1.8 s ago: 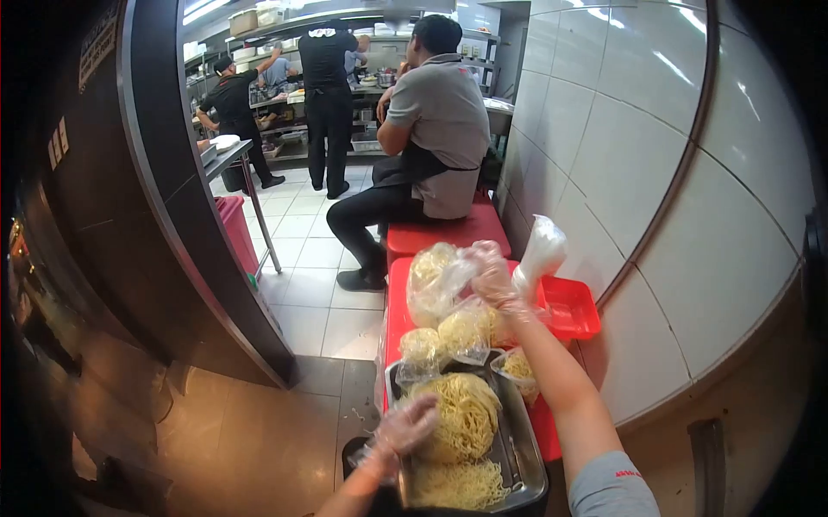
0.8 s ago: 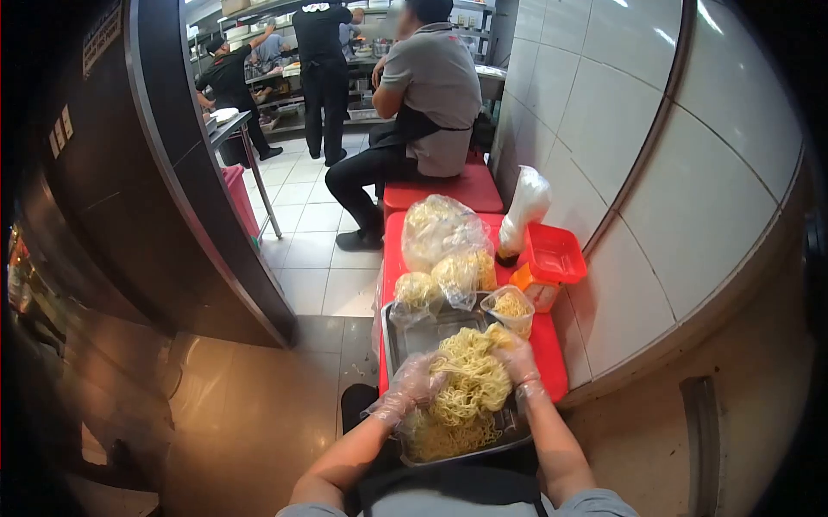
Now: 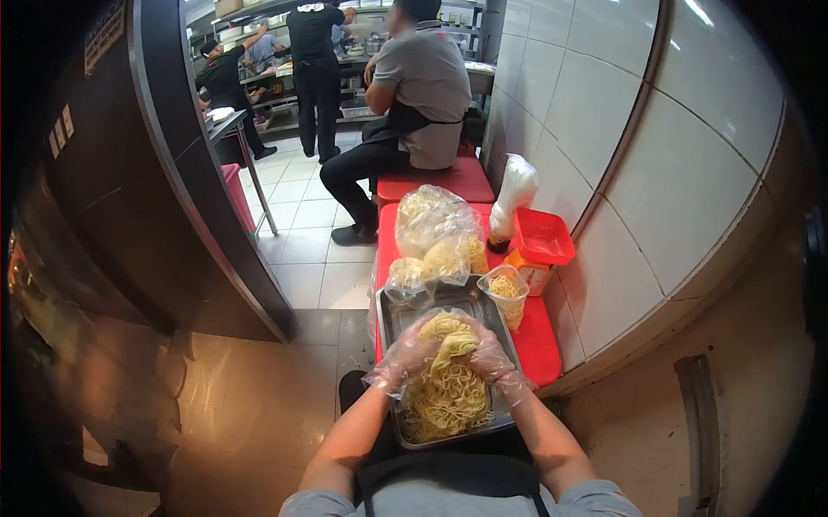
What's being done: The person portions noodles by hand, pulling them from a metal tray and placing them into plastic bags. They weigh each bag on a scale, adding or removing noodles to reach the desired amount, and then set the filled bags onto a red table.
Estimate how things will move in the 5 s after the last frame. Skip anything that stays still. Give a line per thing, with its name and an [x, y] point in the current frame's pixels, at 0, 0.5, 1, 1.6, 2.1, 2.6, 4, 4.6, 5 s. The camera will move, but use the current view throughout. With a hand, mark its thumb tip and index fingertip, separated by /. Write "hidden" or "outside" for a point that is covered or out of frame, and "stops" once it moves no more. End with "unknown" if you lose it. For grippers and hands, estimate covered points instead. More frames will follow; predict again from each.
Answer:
pile of loose yellow noodles: [446, 375] [453, 357] [447, 357] [439, 368] [453, 360] [445, 366] [449, 355] [448, 366] [449, 366]
left hand: [443, 338]/[441, 315] [434, 324]/[437, 299] [435, 312]/[439, 285] [417, 346]/[419, 324] [443, 332]/[443, 320] [431, 299]/[428, 293] [426, 306]/[440, 303] [440, 320]/[446, 299] [438, 312]/[442, 306]
right hand: [448, 352]/[454, 318] [472, 339]/[475, 316] [490, 366]/[486, 348] [443, 352]/[440, 337] [477, 313]/[476, 302] [458, 319]/[456, 307] [456, 312]/[452, 306] [435, 342]/[436, 318] [433, 344]/[434, 319]

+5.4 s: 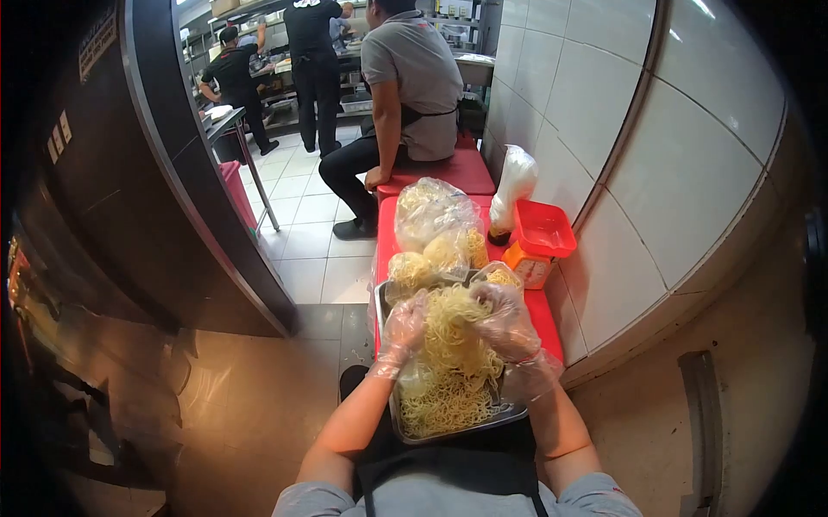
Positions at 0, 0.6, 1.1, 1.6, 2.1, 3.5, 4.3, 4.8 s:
pile of loose yellow noodles: [448, 355] [443, 355] [461, 326] [475, 309] [449, 362] [451, 362] [444, 356] [452, 349]
left hand: [421, 297]/[427, 305] [450, 373]/[448, 333] [445, 283]/[448, 270] [502, 235]/[506, 200] [447, 343]/[451, 315] [462, 329]/[469, 306] [457, 337]/[459, 316] [418, 330]/[418, 313]
right hand: [463, 316]/[467, 306] [465, 375]/[466, 340] [508, 281]/[502, 274] [526, 292]/[518, 283] [451, 383]/[441, 362] [481, 327]/[464, 309] [465, 332]/[462, 319] [500, 308]/[500, 288]

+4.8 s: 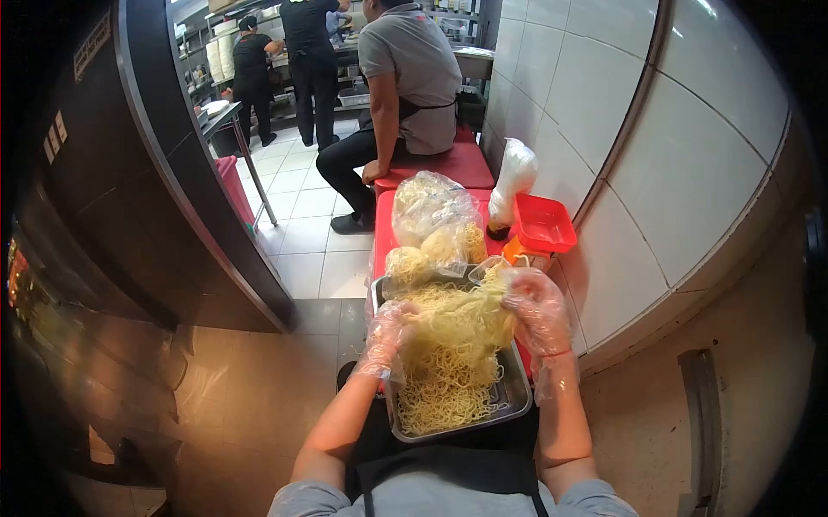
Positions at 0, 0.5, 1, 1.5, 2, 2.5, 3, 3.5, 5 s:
left hand: [416, 327]/[416, 309] [448, 346]/[448, 326] [446, 327]/[445, 313] [446, 346]/[445, 341] [457, 354]/[461, 356] [440, 349]/[445, 355] [436, 346]/[440, 341] [442, 353]/[437, 339] [428, 346]/[436, 348]
right hand: [499, 306]/[499, 285] [475, 346]/[467, 327] [455, 354]/[448, 330] [449, 345]/[452, 332] [479, 325]/[475, 312] [451, 352]/[451, 337] [499, 315]/[492, 305] [446, 358]/[448, 356] [486, 335]/[488, 334]

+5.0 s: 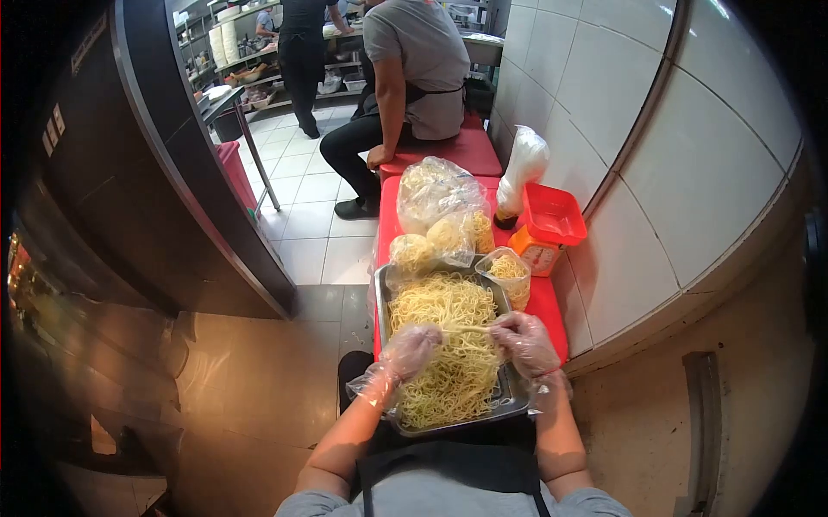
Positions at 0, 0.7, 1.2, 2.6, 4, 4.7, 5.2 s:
left hand: [432, 339]/[440, 341] [476, 360]/[482, 355] [459, 357]/[456, 362] [446, 317]/[448, 319] [463, 314]/[474, 313] [448, 309]/[453, 313] [476, 342]/[478, 343]
right hand: [492, 330]/[495, 329] [511, 318]/[505, 312] [460, 343]/[458, 336] [596, 227]/[584, 215] [462, 332]/[457, 320] [484, 318]/[483, 289] [511, 287]/[511, 265]

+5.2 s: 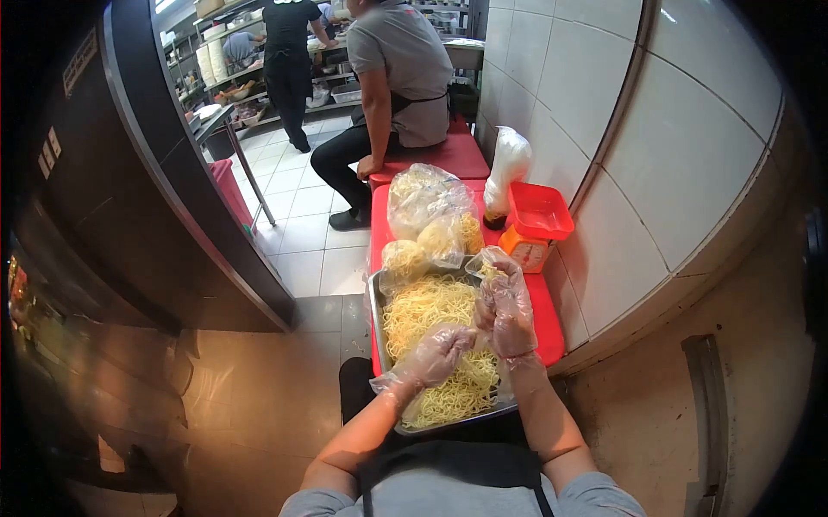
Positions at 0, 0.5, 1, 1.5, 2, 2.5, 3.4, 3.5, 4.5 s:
left hand: [467, 339]/[469, 339] [433, 353]/[428, 327] [450, 368]/[465, 351] [442, 337]/[447, 297] [442, 326]/[430, 304] [472, 292]/[481, 268] [424, 349]/[427, 305] [422, 347]/[425, 304] [445, 281]/[452, 251]
right hand: [495, 282]/[494, 261] [581, 254]/[580, 232] [490, 263]/[482, 248] [487, 239]/[486, 234] [460, 182]/[454, 176] [469, 318]/[465, 305] [445, 329]/[449, 317] [449, 315]/[452, 306] [481, 337]/[476, 318]

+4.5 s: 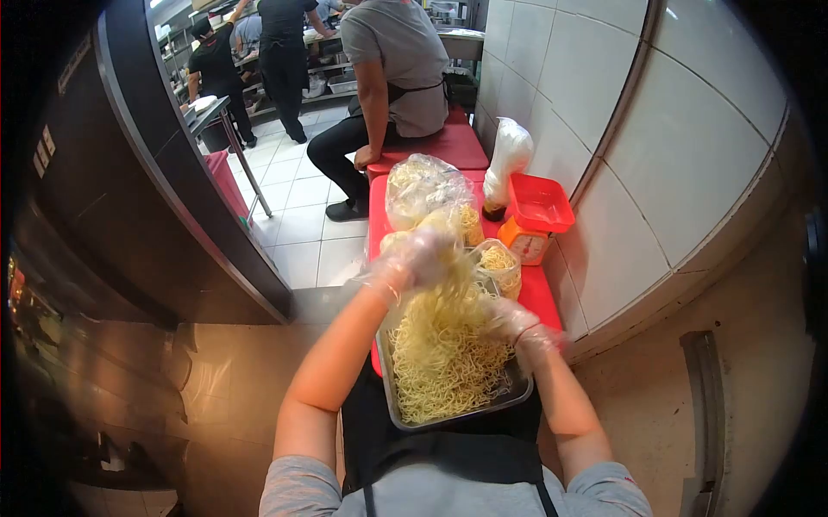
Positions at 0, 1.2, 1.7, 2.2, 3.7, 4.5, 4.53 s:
pile of loose yellow noodles: [448, 336] [431, 337] [432, 339] [430, 344] [438, 338] [431, 338] [430, 337]
left hand: [445, 274]/[452, 244] [393, 353]/[395, 337] [391, 350]/[395, 338] [387, 343]/[387, 334] [389, 308]/[391, 298] [390, 331]/[398, 322] [390, 331]/[397, 322]
right hand: [481, 331]/[476, 311] [467, 295]/[458, 284] [438, 344]/[433, 340] [451, 340]/[440, 321] [473, 302]/[465, 288] [433, 331]/[432, 329] [433, 329]/[434, 328]

